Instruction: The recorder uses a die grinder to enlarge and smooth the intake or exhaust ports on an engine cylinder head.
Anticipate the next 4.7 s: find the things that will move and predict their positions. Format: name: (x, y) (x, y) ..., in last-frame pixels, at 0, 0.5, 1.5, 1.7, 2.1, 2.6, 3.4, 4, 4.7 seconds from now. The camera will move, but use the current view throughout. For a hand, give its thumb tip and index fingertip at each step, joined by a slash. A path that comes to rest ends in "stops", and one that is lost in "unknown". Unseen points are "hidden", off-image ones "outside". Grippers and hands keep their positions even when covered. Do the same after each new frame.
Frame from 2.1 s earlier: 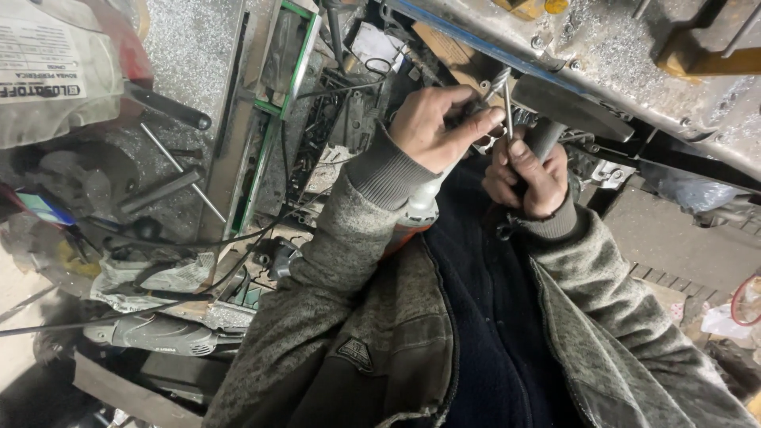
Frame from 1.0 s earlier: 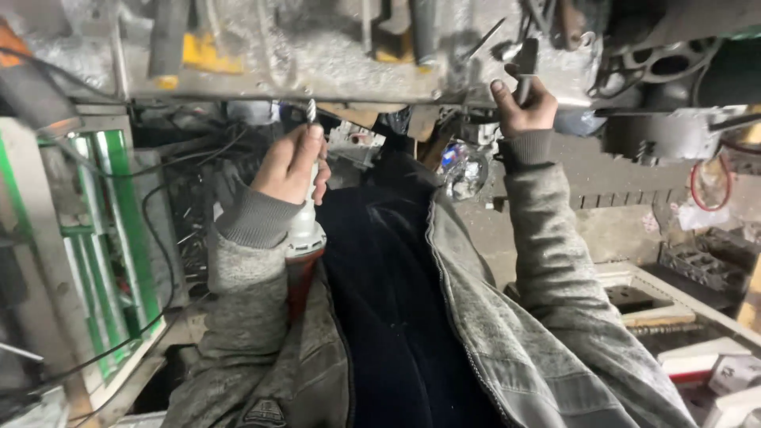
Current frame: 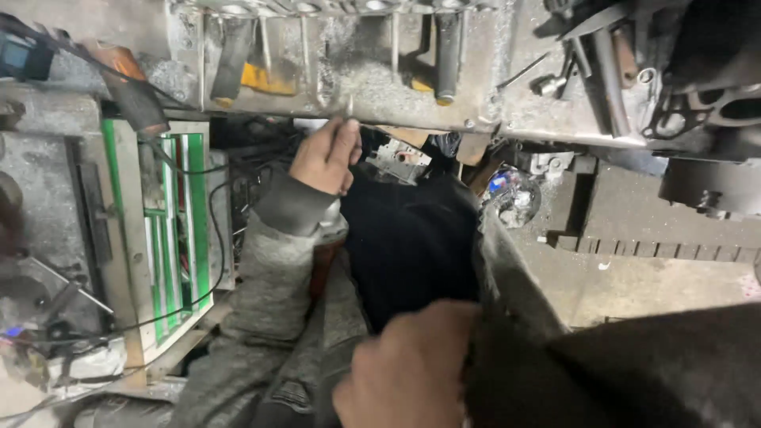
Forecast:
orange die grinder: (329, 235) (409, 218) (453, 56) (435, 41) (415, 118) (452, 136) (445, 126) (448, 118) (414, 84)
left hand: (353, 123)/(361, 139) (475, 141)/(498, 100) (570, 243)/(558, 161) (531, 167)/(505, 53) (503, 174)/outside (528, 107)/(599, 64) (508, 88)/(568, 40) (512, 116)/(567, 30) (504, 130)/(555, 19)
right hand: (442, 371)/(456, 344) (387, 235)/(362, 196) outside outside (512, 131)/(484, 4) (518, 95)/outside outside (493, 79)/outside (487, 55)/outside

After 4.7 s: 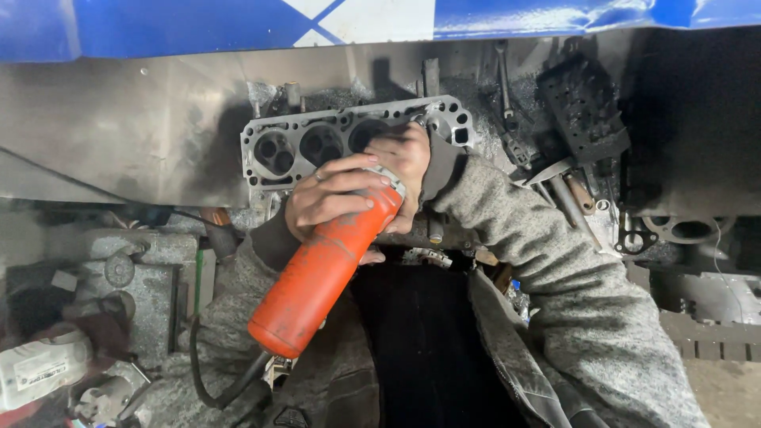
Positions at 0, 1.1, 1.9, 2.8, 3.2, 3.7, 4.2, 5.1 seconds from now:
orange die grinder: (337, 244) (316, 203) (382, 261) (387, 262) (354, 239) (338, 241) (352, 250) (361, 256)
left hand: (391, 265)/(378, 216) (367, 234)/(359, 167) (432, 260)/(394, 214) (413, 260)/(378, 213) (394, 254)/(367, 199) (385, 255)/(356, 200) (397, 269)/(370, 218) (405, 264)/(375, 221)
right hand: (385, 226)/(371, 162) (372, 199)/(374, 129) (425, 235)/(390, 175) (427, 235)/(388, 174) (402, 222)/(388, 163) (401, 224)/(391, 167) (408, 230)/(395, 174) (401, 241)/(389, 181)

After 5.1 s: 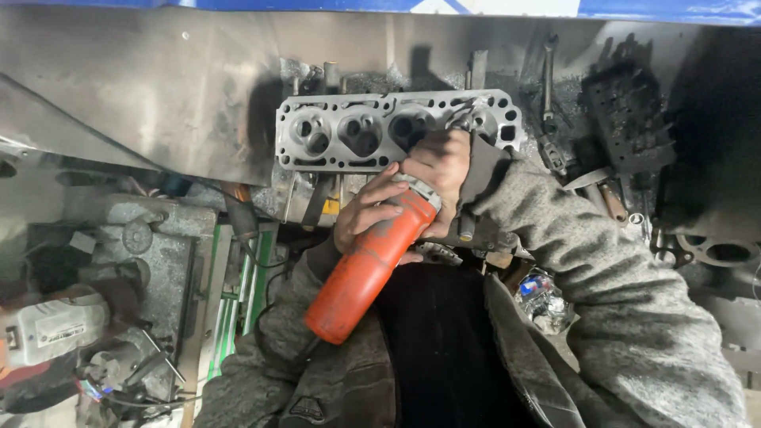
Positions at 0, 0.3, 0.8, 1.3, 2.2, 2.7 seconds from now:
orange die grinder: (380, 244) (381, 240) (368, 232) (338, 205) (344, 142) (320, 130)
left hand: (424, 255)/(400, 209) (422, 251)/(397, 204) (405, 234)/(396, 190) (386, 187)/(399, 139) (386, 188)/(383, 94) (368, 180)/(358, 78)
right hand: (422, 231)/(414, 170) (422, 228)/(409, 165) (416, 215)/(402, 143) (400, 203)/(395, 125) (402, 157)/(415, 96) (383, 148)/(412, 75)

